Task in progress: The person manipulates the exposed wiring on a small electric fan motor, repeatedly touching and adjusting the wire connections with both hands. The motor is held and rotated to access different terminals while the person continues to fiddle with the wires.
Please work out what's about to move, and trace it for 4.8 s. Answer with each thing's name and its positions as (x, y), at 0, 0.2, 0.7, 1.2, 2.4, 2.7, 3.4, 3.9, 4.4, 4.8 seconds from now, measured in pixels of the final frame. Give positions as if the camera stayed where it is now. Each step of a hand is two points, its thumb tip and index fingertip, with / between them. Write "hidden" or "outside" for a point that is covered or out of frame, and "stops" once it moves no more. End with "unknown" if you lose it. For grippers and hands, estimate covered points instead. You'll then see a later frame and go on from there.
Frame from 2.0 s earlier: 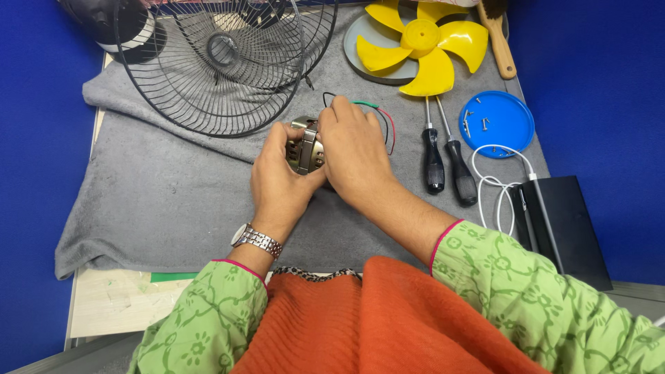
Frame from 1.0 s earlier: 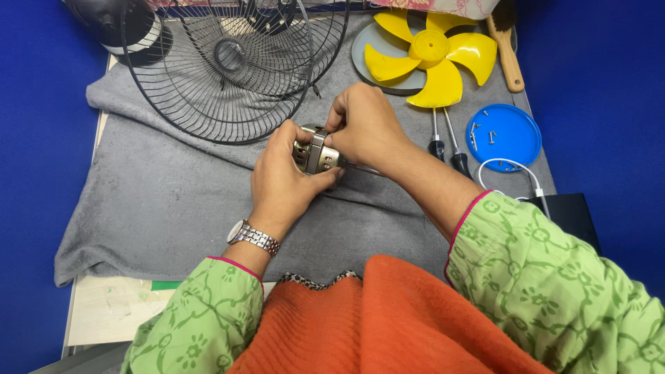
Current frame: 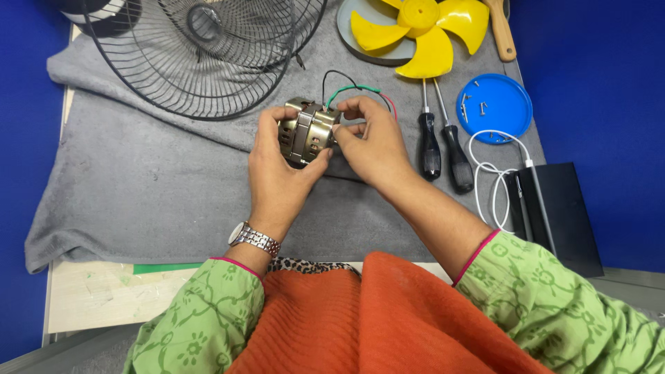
metal fan motor with wires: (308, 133) (312, 134) (356, 41) outside outside outside outside outside outside (396, 35)
left hand: (329, 149)/(290, 113) (335, 152)/(290, 106) (376, 84)/(327, 4) (415, 67)/outside (460, 42)/outside (441, 51)/outside outside (329, 1)/outside (419, 72)/outside (394, 155)/outside
right hand: (338, 129)/(338, 108) (342, 138)/(340, 110) (382, 70)/(380, 29) (459, 22)/outside outside (480, 7)/outside (425, 44)/outside (469, 88)/(436, 86) (420, 25)/outside (455, 135)/outside

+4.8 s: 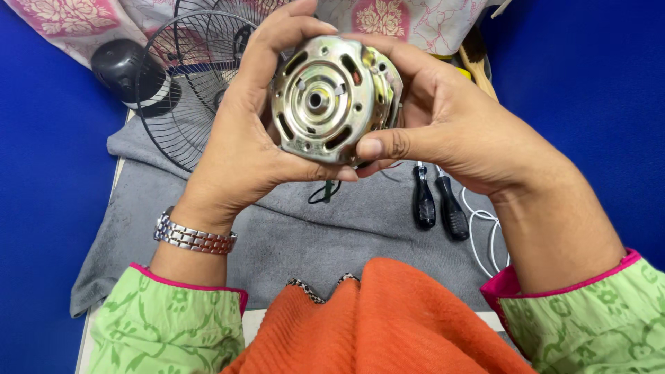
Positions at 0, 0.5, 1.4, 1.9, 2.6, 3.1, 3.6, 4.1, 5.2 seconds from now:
metal fan motor with wires: (332, 100) (373, 62) (372, 110) (399, 144) (383, 147) (374, 124) (378, 107) (362, 114) (317, 172)
long silver screw: hidden hidden hidden hidden hidden (490, 111) (418, 75) (381, 96) hidden
left hand: (352, 177)/(318, 29) (356, 122)/(306, 30) (403, 169)/(354, 78) (414, 173)/(392, 115) (397, 172)/(375, 122) (387, 153)/(362, 91) (384, 151)/(370, 65) (367, 153)/(355, 70) (334, 191)/(314, 157)
right hand: (366, 150)/(343, 43) (340, 107)/(401, 16) (432, 101)/(395, 84) (474, 136)/(466, 136) (472, 147)/(474, 147) (491, 115)/(497, 108) (430, 58)/(448, 52) (383, 82)/(390, 68) (339, 172)/(324, 151)

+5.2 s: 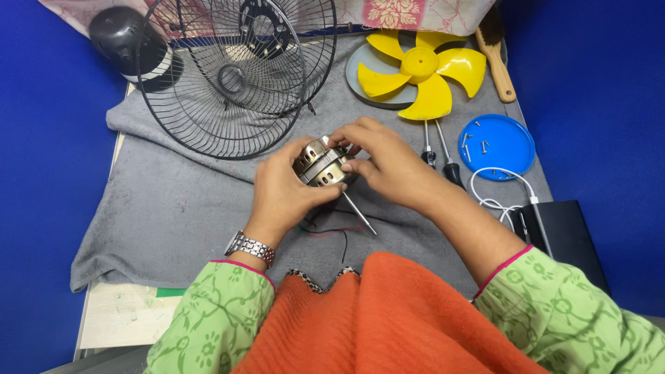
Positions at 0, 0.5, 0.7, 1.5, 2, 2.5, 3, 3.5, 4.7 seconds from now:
metal fan motor with wires: (323, 166) (330, 167) (335, 160) (351, 154) (346, 159) (339, 162) (335, 163) (332, 159) (301, 122)
small metal nut: hidden hidden hidden hidden hidden hidden hidden (345, 147) (365, 105)
left hand: (340, 187)/(321, 149) (345, 179)/(323, 138) (349, 171)/(331, 134) (362, 168)/(347, 132) (357, 173)/(342, 137) (349, 175)/(333, 135) (349, 175)/(327, 137) (343, 177)/(327, 131) (317, 135)/(285, 89)
right hand: (346, 167)/(332, 145) (346, 157)/(333, 139) (352, 152)/(343, 137) (493, 138)/(487, 129) (480, 147)/(478, 139) (468, 134)/(473, 129) (384, 148)/(384, 137) (351, 153)/(348, 145) (366, 113)/(369, 101)

